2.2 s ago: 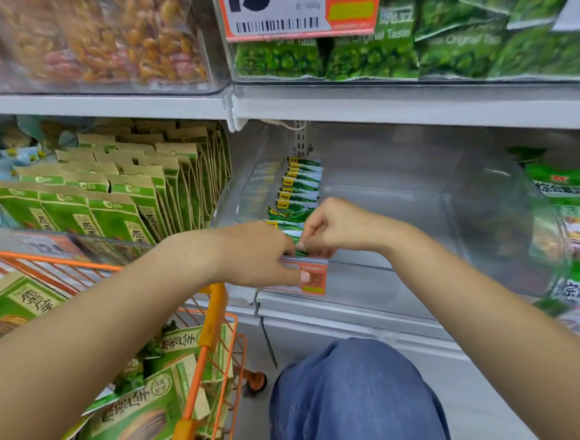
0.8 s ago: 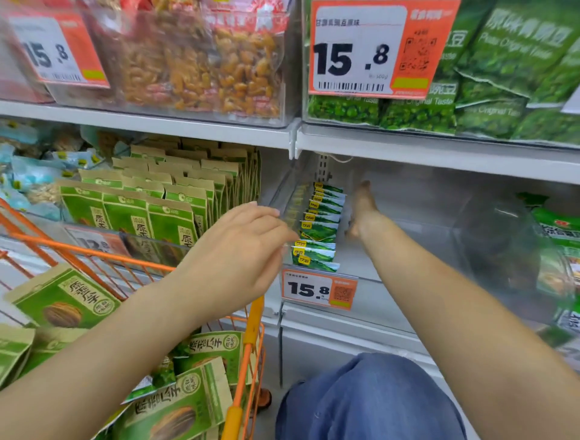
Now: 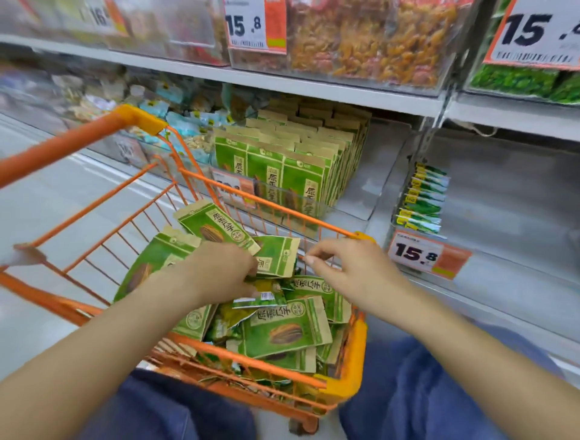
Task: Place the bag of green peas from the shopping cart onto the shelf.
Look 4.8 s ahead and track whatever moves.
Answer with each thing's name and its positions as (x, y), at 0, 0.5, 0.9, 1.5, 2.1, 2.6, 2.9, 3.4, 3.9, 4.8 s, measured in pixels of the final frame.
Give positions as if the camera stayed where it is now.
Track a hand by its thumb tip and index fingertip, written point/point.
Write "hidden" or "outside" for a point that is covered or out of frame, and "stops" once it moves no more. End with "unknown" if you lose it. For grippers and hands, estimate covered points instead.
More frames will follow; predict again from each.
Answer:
small green pea bag: (257, 294) (291, 256) (378, 207) (484, 202) (465, 192) stops
green and tan sunflower seed bag: (275, 256) (275, 256) (275, 256) (275, 256) (275, 256) (275, 256) (275, 256) (275, 256) (281, 256) (373, 163)
left hand: (261, 287)/(252, 271) (292, 243)/(298, 255) (373, 183)/(388, 202) (405, 203)/(410, 165) (401, 204)/(411, 169) (400, 204)/(410, 170) (405, 203)/(407, 166) (265, 260)/(268, 242) (285, 285)/(278, 235) (403, 134)/(367, 144)
right hand: (306, 255)/(302, 261) (324, 237)/(312, 245) (371, 225)/(368, 216) (482, 203)/(494, 205) (474, 196)/(476, 195) (463, 183)/(473, 199) (465, 163)/(469, 179) (302, 242)/(304, 248) (308, 234)/(303, 238) (419, 154)/(414, 155)

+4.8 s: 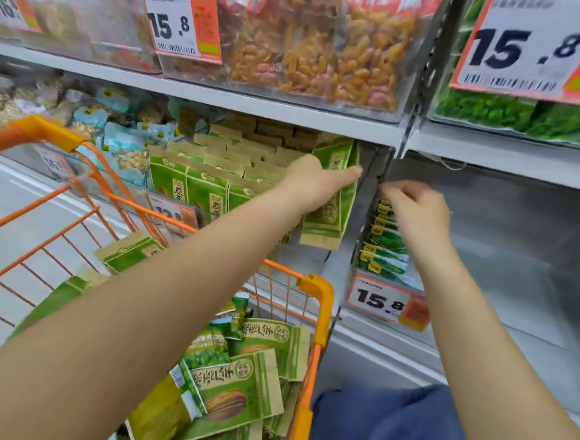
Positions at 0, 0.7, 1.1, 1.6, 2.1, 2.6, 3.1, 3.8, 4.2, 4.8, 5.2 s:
green and tan sunflower seed bag: (331, 193) (358, 157) (356, 161) (351, 166) (347, 168) (347, 168) (347, 168) (347, 168) hidden hidden hidden
green and tan sunflower seed bag: (117, 357) (117, 357) (117, 357) (117, 357) (117, 357) (132, 343) (218, 281) (329, 198) (336, 190) (346, 178) (346, 178)
left hand: (362, 162)/(325, 170) (347, 156)/(326, 138) (351, 168)/(333, 143) (341, 199)/(339, 198) (264, 194)/(305, 189) (148, 296)/(159, 282) (211, 212)/(203, 213) (321, 190)/(332, 169) unknown
right hand: (382, 183)/(376, 186) (372, 178)/(370, 184) (368, 180)/(372, 183) (367, 180)/(373, 181) (302, 234)/(296, 215) (225, 310)/(216, 301) (211, 294)/(216, 266) (370, 198)/(371, 198) (368, 188)/(370, 192) (358, 186)/(353, 178) (272, 262)/(268, 264)

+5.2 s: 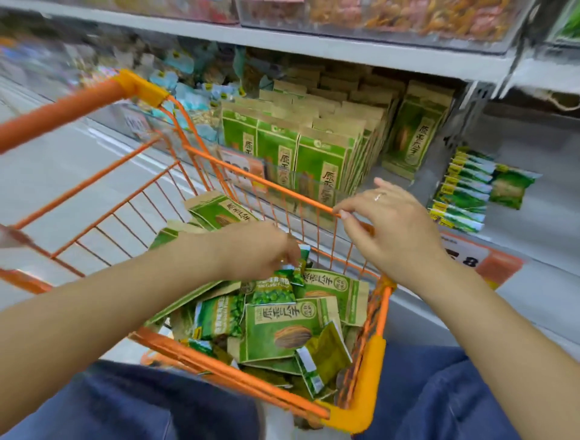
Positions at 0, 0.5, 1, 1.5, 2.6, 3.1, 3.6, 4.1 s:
green and tan sunflower seed bag: (220, 213) (241, 229) (331, 202) (376, 207) hidden hidden (413, 135) (413, 135)
green and tan sunflower seed bag: (177, 295) (177, 295) (177, 295) (177, 295) (177, 295) (177, 295) (177, 295) (174, 283)
left hand: (284, 256)/(300, 258) (251, 243)/(262, 213) (301, 232)/(340, 211) (356, 163)/(357, 165) unknown
right hand: (345, 209)/(338, 213) (338, 215)/(332, 219) (355, 183)/(321, 197) (383, 191)/(366, 182) (476, 131)/(468, 126) (469, 130)/(463, 127) (431, 141)/(423, 134) (317, 235)/(314, 241)

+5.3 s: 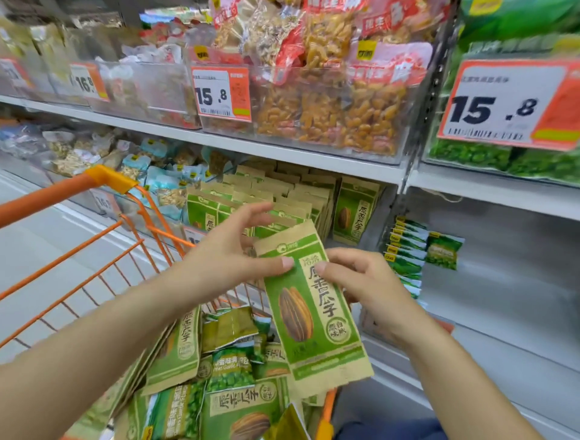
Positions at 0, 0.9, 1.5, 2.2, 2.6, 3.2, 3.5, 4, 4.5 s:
green and tan sunflower seed bag: (313, 308) (354, 225) (353, 221) (336, 243) (336, 243) (336, 243) (336, 243) hidden hidden
green and tan sunflower seed bag: hidden hidden hidden (114, 365) (138, 341) (276, 243) (322, 217) (333, 244) (328, 254)
left hand: (292, 265)/(283, 212) (326, 238)/(339, 221) (340, 206)/(349, 172) (139, 337)/(156, 297) (159, 309)/(154, 306) (266, 245)/(269, 232) (318, 219)/(304, 217) (350, 234)/(350, 202) (348, 236)/(350, 215)
right hand: (311, 265)/(303, 267) (404, 218)/(391, 211) (393, 217)/(382, 217) (274, 304)/(272, 305) (273, 300)/(268, 303) (308, 261)/(307, 266) (398, 216)/(389, 211) (411, 211)/(405, 204) (409, 211)/(401, 201)

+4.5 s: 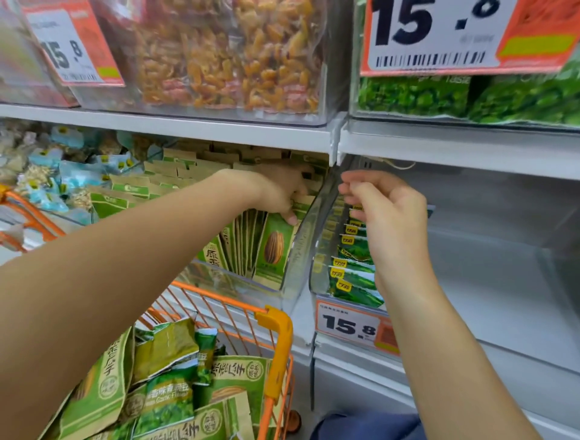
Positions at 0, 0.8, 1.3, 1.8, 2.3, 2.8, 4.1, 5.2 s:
green and tan sunflower seed bag: (279, 243) (286, 229) (291, 219) (270, 229) (270, 229) (270, 229) hidden hidden
green and tan sunflower seed bag: (26, 417) (26, 417) (26, 417) (32, 403) (59, 370) (200, 329) (286, 231) (296, 213)
right hand: (356, 185)/(342, 173) (342, 185)/(326, 176) (318, 197)/(301, 193) (209, 320)/(201, 317) (186, 322)/(177, 323) (202, 322)/(192, 314) (324, 206)/(308, 207) (264, 252)/(253, 258)

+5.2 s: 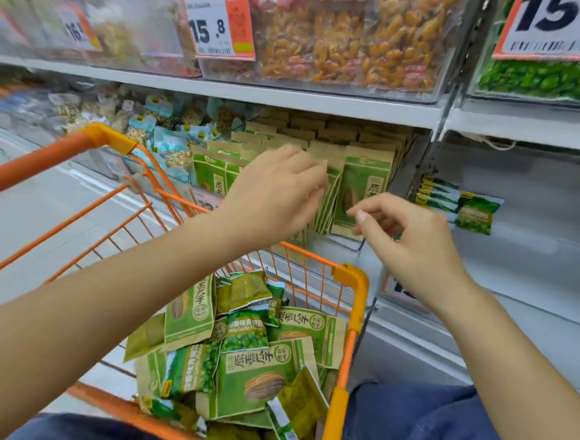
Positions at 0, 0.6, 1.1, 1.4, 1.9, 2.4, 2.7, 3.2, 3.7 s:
green and tan sunflower seed bag: (190, 310) (189, 306) (239, 275) (317, 283) (340, 165) (355, 208) (357, 204) (347, 223) (347, 223)
left hand: (319, 193)/(319, 187) (222, 289)/(180, 255) (276, 282)/(230, 203) (309, 257)/(278, 176) (342, 163)/(334, 149) (343, 188)/(353, 176) (348, 183)/(356, 148) (342, 181)/(334, 165) (244, 301)/(233, 284)
right hand: (360, 211)/(347, 215) (299, 271)/(291, 272) (251, 256)/(248, 248) (310, 249)/(294, 243) (468, 161)/(416, 182) (456, 158)/(403, 184) (460, 154)/(409, 178) (384, 182)/(358, 204) (300, 268)/(296, 271)

